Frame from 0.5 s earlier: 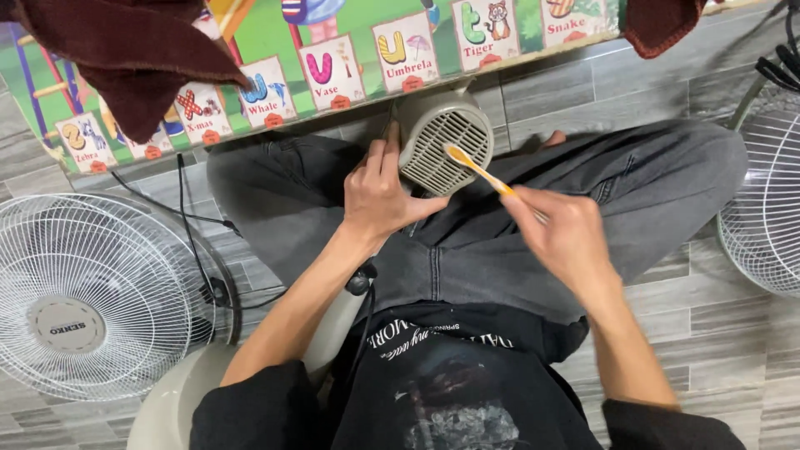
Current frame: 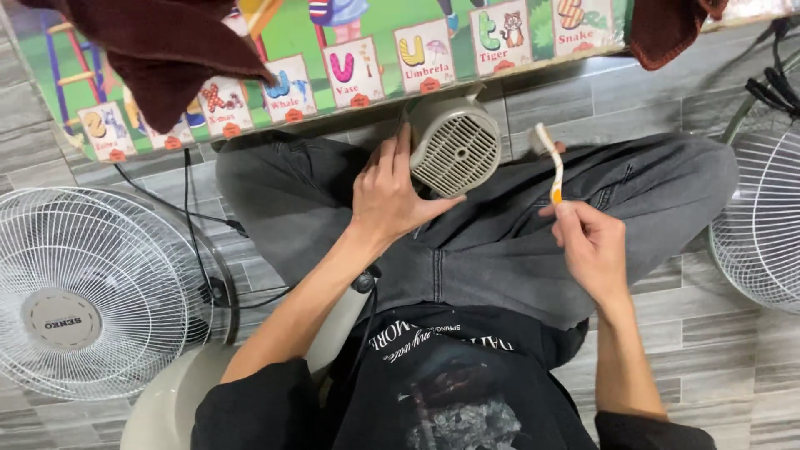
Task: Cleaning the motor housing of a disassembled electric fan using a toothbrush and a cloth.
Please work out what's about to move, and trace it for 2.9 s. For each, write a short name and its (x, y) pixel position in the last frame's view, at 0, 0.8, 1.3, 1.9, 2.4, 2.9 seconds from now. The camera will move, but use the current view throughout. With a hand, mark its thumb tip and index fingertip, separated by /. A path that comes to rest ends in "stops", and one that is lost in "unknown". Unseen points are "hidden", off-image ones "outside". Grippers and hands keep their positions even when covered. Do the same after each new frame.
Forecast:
white and orange toothbrush: (556, 185) (424, 158) (319, 130) (373, 39) outside hidden
dark brown cloth: (160, 50) (160, 50) (167, 26) (205, 52) (265, 60) (311, 56)
left hand: (465, 191)/(409, 126) (195, 87)/(167, 78) (123, 114)/(126, 97) (234, 100)/(234, 62) (222, 130)/(210, 82) (320, 134)/(331, 114)
right hand: (561, 210)/(541, 216) (447, 184)/(431, 201) (347, 150)/(336, 178) (360, 103)/(353, 131) outside/(477, 28) unknown

